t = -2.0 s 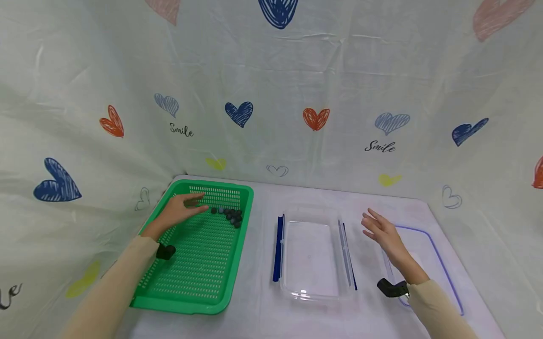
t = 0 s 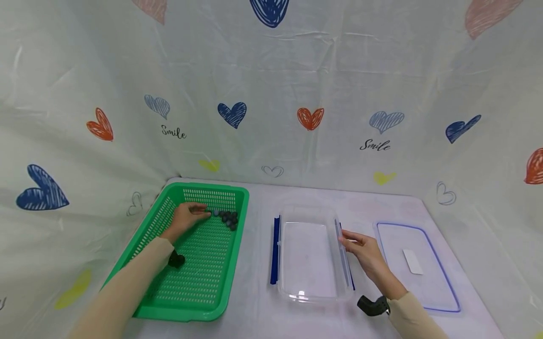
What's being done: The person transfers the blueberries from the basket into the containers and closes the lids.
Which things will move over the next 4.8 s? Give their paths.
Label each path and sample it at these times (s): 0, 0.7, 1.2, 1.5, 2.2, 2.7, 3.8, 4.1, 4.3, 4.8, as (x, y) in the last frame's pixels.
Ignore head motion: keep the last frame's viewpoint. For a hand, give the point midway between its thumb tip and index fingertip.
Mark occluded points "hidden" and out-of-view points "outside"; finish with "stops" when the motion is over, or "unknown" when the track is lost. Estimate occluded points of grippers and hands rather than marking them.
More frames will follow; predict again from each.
dark blueberry: (209, 213) (210, 213) (209, 212) (209, 212) (204, 204) (207, 198) (240, 193) (249, 192) (258, 191) (277, 192)
left hand: (203, 212) (204, 213) (204, 214) (204, 214) (200, 206) (202, 201) (236, 195) (246, 193) (254, 193) (272, 193)

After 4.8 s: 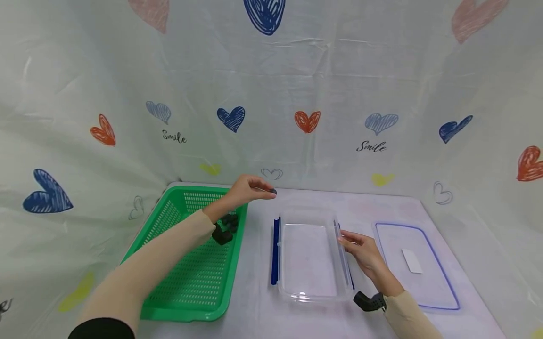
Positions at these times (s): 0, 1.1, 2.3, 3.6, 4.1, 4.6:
dark blueberry: (275, 192) (303, 212) (302, 225) stops
left hand: (271, 194) (299, 215) (302, 223) (281, 190) (260, 184) (240, 182)

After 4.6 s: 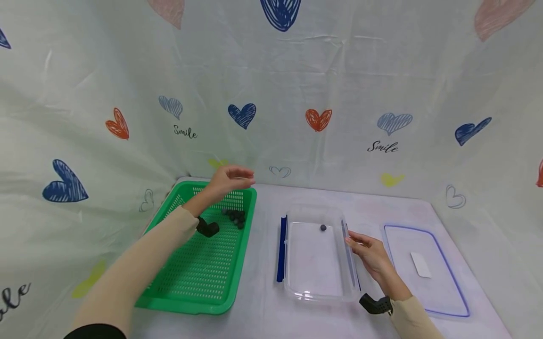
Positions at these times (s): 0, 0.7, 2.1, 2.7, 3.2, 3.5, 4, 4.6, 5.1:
pale blue blueberry: (223, 211) (223, 211) (223, 211) (223, 211) (225, 210) (224, 210) (224, 211) (217, 207) (218, 199)
left hand: (249, 179) (222, 185) (216, 206) (218, 211) (219, 212) (220, 212) (219, 212) (213, 208) (215, 203)

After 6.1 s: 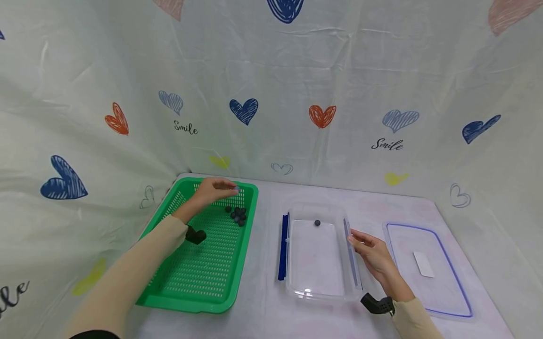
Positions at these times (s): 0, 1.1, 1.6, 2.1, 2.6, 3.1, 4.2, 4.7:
pale blue blueberry: (238, 188) (265, 187) (276, 187) (288, 189) (299, 194) (311, 202) (315, 213) (333, 239)
left hand: (233, 190) (259, 188) (271, 188) (282, 190) (294, 194) (303, 201) (308, 214) (308, 215)

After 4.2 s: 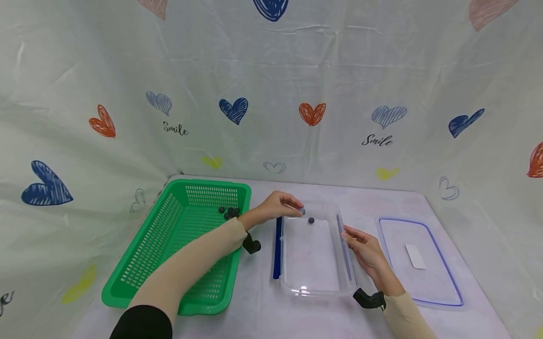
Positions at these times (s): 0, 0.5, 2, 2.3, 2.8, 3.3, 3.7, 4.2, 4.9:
pale blue blueberry: (303, 211) (330, 238) stops
left hand: (301, 212) (301, 213) (259, 175) (245, 177) (225, 187) (213, 196) (214, 203) (214, 206) (215, 209)

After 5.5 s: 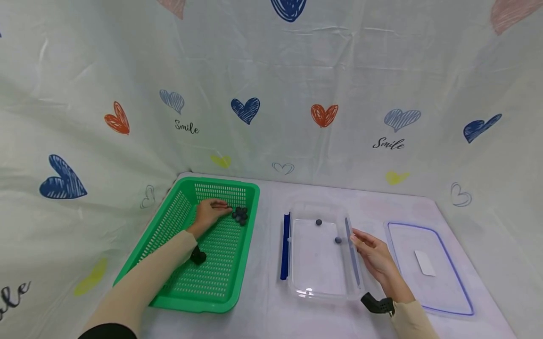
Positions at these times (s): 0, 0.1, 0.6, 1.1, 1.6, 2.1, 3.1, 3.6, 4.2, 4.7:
dark blueberry: (231, 209) (231, 209) (230, 209) (227, 204) (224, 199) (229, 195) (260, 189) (280, 190) (298, 197) (304, 204)
left hand: (225, 208) (225, 208) (225, 208) (222, 204) (219, 200) (225, 196) (253, 190) (275, 191) (292, 198) (300, 205)

